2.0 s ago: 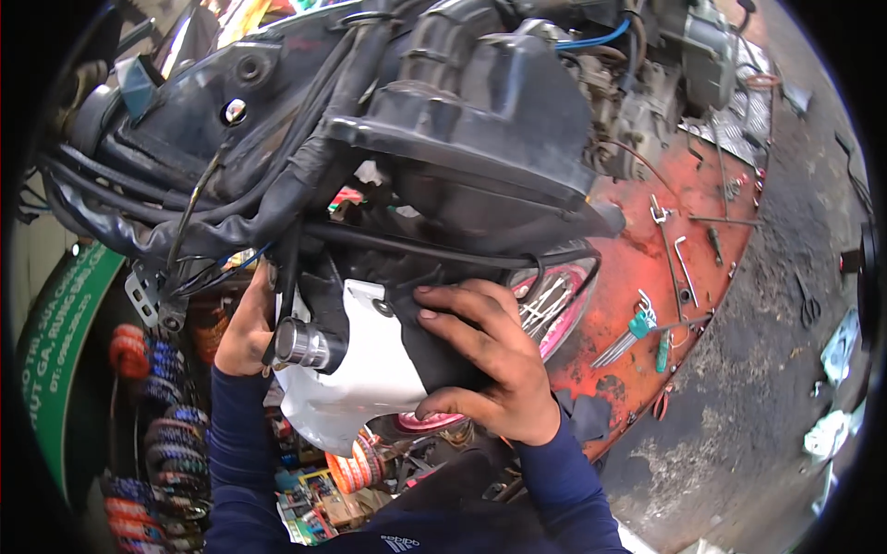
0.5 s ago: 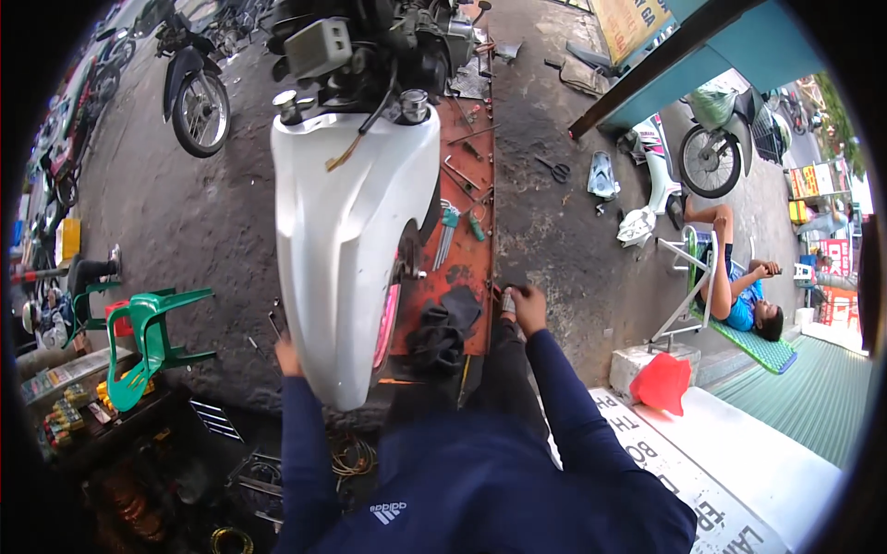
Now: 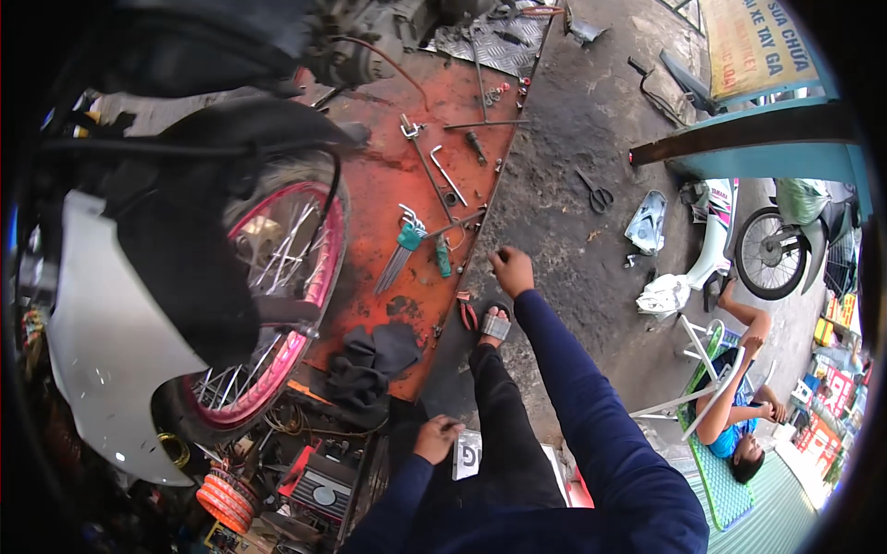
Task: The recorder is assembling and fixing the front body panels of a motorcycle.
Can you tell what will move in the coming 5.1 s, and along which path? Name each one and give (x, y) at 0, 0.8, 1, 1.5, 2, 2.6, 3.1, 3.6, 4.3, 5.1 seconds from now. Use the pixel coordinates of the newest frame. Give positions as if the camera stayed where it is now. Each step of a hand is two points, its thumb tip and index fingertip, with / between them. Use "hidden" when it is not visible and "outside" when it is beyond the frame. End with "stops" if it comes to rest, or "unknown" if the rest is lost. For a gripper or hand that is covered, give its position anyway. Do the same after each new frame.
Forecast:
left hand: (462, 423)/(458, 425) (497, 407)/(494, 404) (490, 428)/(487, 426) (394, 380)/(372, 381) (417, 483)/(404, 473) (260, 466)/(262, 467) (170, 338)/(171, 339) (98, 158)/(100, 156) (181, 88)/(181, 90) (206, 104)/(207, 106)
right hand: (492, 258)/(499, 257) (522, 411)/(527, 417) (529, 413)/(532, 412) (542, 407)/(546, 402) (398, 346)/(403, 338) (401, 360)/(417, 351) (224, 210)/(231, 213) (215, 190)/(225, 184) (209, 17)/(219, 13) (240, 14)/(246, 11)

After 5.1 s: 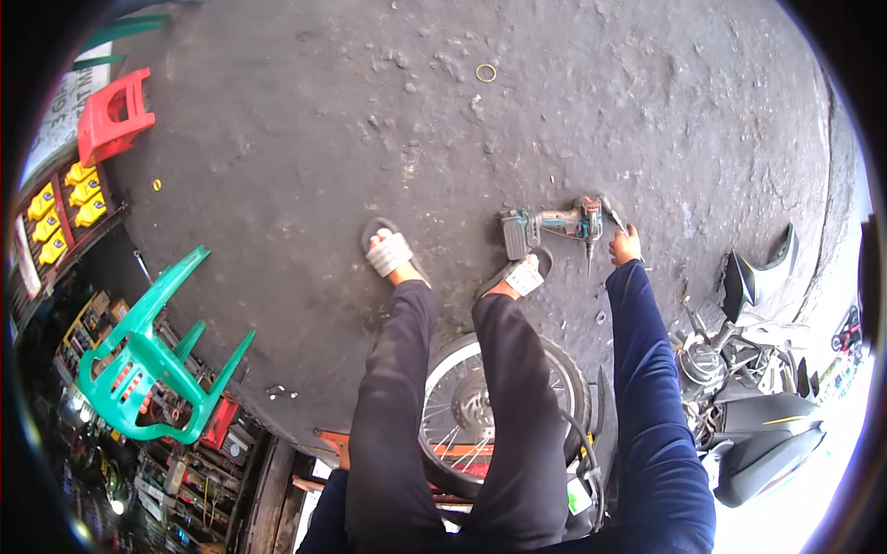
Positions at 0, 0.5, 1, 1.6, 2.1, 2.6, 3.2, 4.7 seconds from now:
black-handled screwdriver: (618, 220) (623, 203) (434, 283) (206, 411) (214, 478) (243, 486) (266, 491) (326, 507)
left hand: (401, 233)/(398, 235) (379, 445)/(384, 442) (431, 438)/(438, 427) (424, 458)/(433, 456) (332, 458)/(338, 452) (287, 483)/(291, 478) (344, 491)/(347, 490) (359, 484)/(361, 484)
right hand: (619, 223)/(627, 218) (636, 198)/(636, 204) (439, 287)/(439, 255) (217, 409)/(207, 396) (221, 479)/(216, 471) (219, 437)/(213, 429) (268, 488)/(265, 486) (325, 502)/(324, 502)

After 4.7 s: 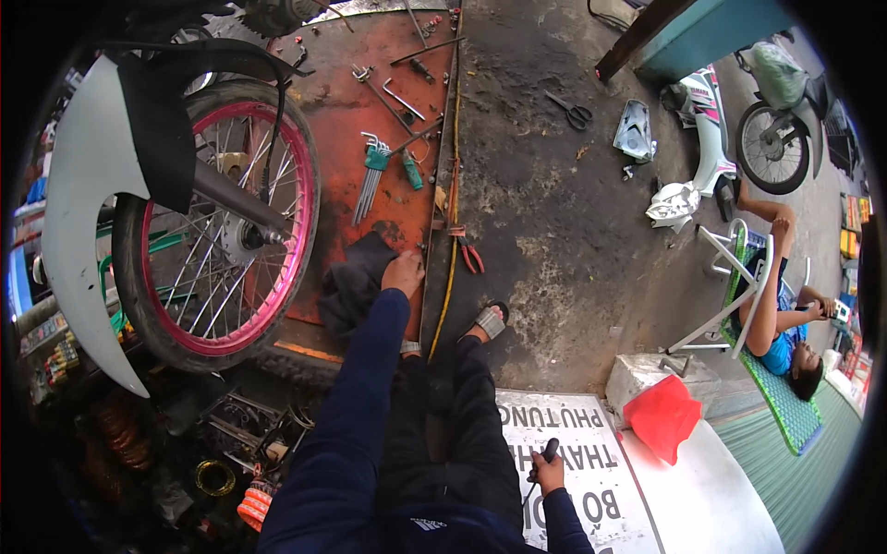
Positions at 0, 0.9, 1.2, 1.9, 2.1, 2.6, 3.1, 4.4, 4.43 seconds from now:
black-handled screwdriver: (543, 463) (417, 165) (53, 154) hidden hidden hidden hidden hidden hidden
left hand: (420, 265)/(418, 257) (118, 303)/(124, 285) unknown
right hand: (535, 451)/(537, 457) (373, 202)/(396, 207) unknown

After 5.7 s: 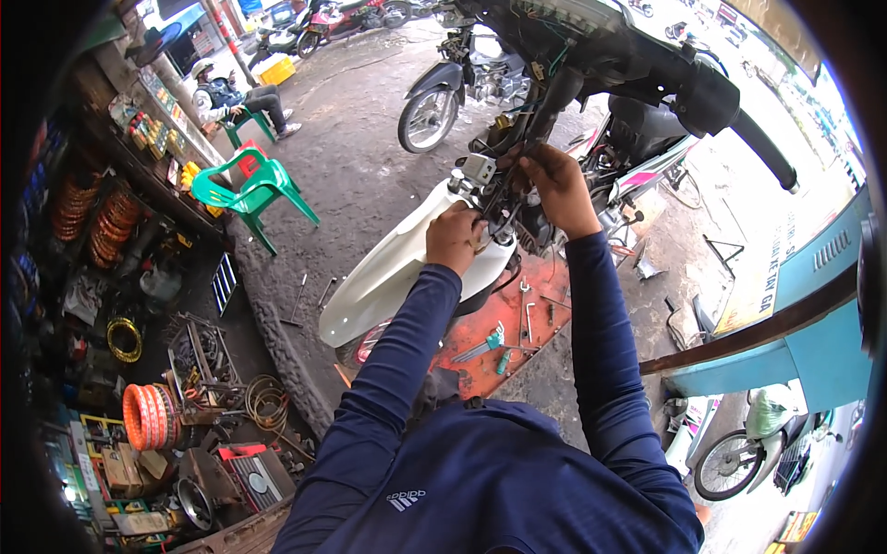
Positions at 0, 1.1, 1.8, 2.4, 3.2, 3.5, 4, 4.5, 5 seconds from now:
black-handled screwdriver: (535, 136) (549, 143) (542, 132) (546, 144) (566, 387) (453, 415) (330, 336) (343, 282) (432, 85)
white front fender: (391, 270) (391, 270) (391, 270) (391, 270) (391, 270) (391, 270) (422, 275) stops
left hand: (484, 224)/(477, 222) (485, 225)/(477, 217) (489, 218)/(478, 219) (490, 223)/(482, 226) (302, 319)/(310, 316) (318, 356)/(326, 361) (427, 205)/(429, 199) (485, 213)/(488, 209) (475, 200)/(488, 188)
right hand: (520, 165)/(512, 158) (523, 165)/(526, 161) (539, 133)/(542, 134) (576, 85)/(565, 93) (631, 353)/(613, 360) (437, 401)/(446, 398) (320, 336)/(336, 311) (358, 257)/(373, 252) (425, 15)/(434, 39)

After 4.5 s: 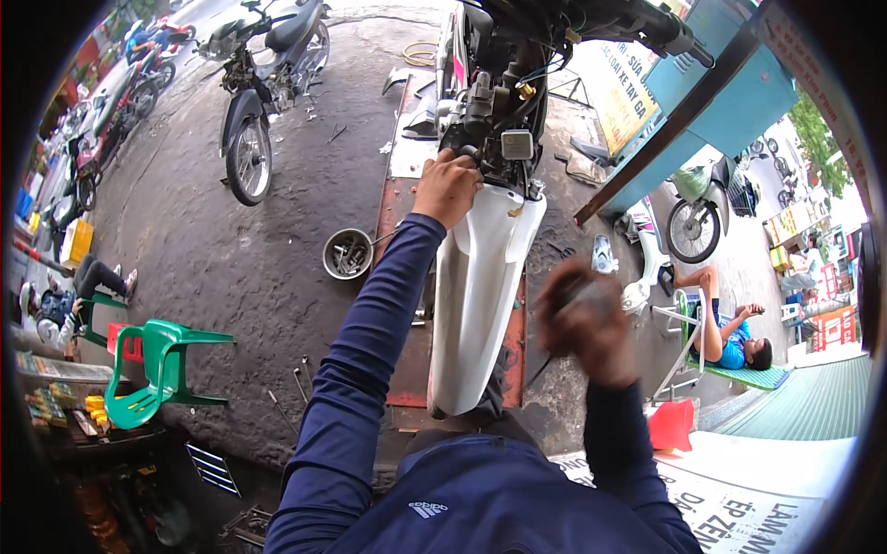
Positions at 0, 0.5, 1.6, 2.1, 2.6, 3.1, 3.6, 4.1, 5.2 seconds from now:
black-handled screwdriver: (571, 330) (467, 68) (459, 70) (461, 68) (463, 69) (444, 82) (458, 69) stops
left hand: (482, 185)/(480, 180) (479, 179)/(477, 161) (485, 168)/(484, 166) (487, 167)/(485, 165) (486, 168)/(486, 167) (485, 154)/(479, 146) (480, 159)/(478, 144) (478, 159)/(475, 147) (487, 165)/(486, 153)
right hand: (569, 297)/(559, 282) outside/(442, 8) (418, 2)/(437, 24) (419, 6)/(441, 25) (435, 29)/(438, 33) (451, 101)/(454, 95) (461, 83)/(461, 75) (459, 81)/(457, 81) (447, 101)/(460, 96)

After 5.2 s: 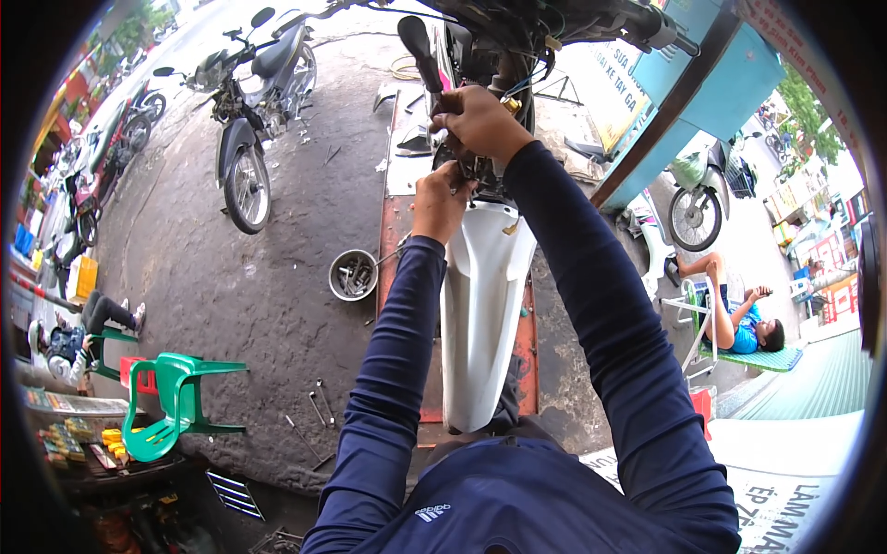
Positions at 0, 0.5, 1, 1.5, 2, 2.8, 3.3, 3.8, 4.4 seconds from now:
black-handled screwdriver: (435, 87) (440, 90) (445, 91) (429, 67) (433, 64) (581, 363) (513, 362) hidden hidden
white front fender: (484, 301) (484, 301) (484, 301) (484, 301) (484, 301) (460, 296) (546, 262) (546, 262) hidden
left hand: (473, 183)/(470, 172) (476, 186)/(469, 178) (478, 188)/(470, 177) (473, 192)/(469, 181) (474, 188)/(472, 176) (425, 211)/(391, 217) (548, 333)/(546, 339) (519, 441)/(515, 456) (582, 387)/(573, 392)
right hand: (425, 125)/(438, 117) (406, 36)/(411, 37) (422, 25)/(407, 45) (393, 33)/(403, 44) (399, 27)/(411, 40) (578, 362)/(578, 359) (516, 388)/(515, 379) (578, 366)/(582, 353) (625, 295)/(631, 296)

